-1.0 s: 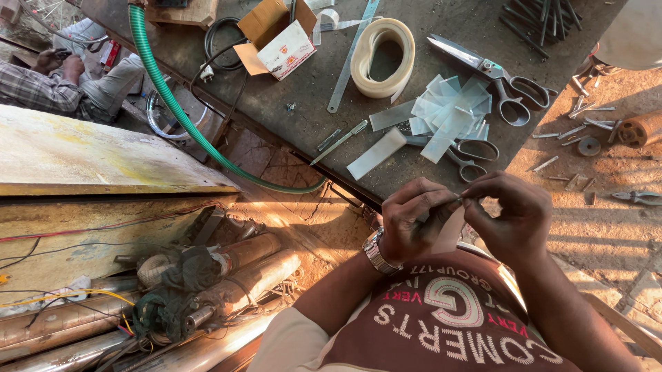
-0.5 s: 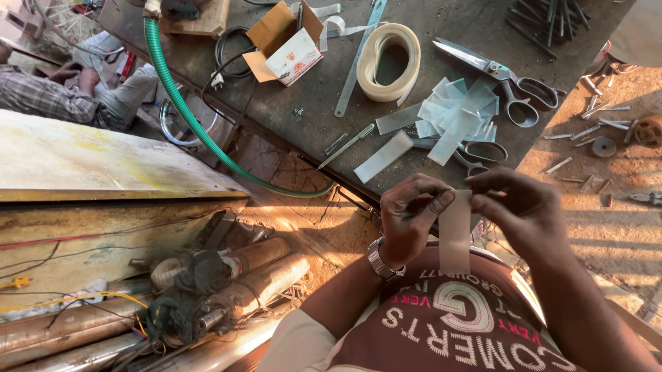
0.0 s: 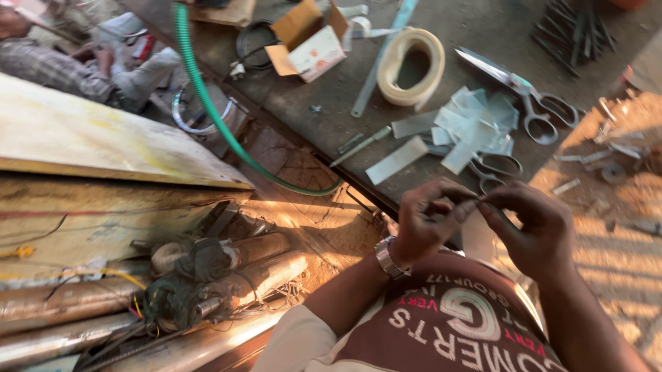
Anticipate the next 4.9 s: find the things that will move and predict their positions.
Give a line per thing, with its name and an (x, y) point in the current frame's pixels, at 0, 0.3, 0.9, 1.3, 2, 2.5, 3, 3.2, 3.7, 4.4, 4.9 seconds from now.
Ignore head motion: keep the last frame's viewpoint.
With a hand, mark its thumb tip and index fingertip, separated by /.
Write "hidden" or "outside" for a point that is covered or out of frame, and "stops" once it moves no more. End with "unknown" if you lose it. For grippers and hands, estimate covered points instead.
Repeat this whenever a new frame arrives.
translucent plastic strip: (478, 236) (484, 237) (480, 220) (483, 234) (470, 222) (450, 214) (450, 237) (458, 234) (462, 236) (498, 193) (468, 162)
left hand: (470, 203)/(472, 195) (475, 206)/(474, 194) (457, 182)/(453, 173) (460, 187)/(465, 178) (468, 207)/(469, 194) (449, 192)/(445, 192) (445, 198)/(454, 196) (450, 203)/(457, 194) (461, 208)/(461, 203) (463, 202)/(461, 193) (440, 170)/(444, 163)
right hand: (485, 210)/(486, 201) (486, 205)/(486, 195) (488, 197)/(489, 188) (501, 198)/(499, 189) (488, 191)/(493, 187) (508, 186)/(508, 179) (481, 209)/(475, 201) (484, 206)/(480, 200) (477, 208)/(475, 197) (536, 165)/(535, 167) (503, 180)/(517, 157)

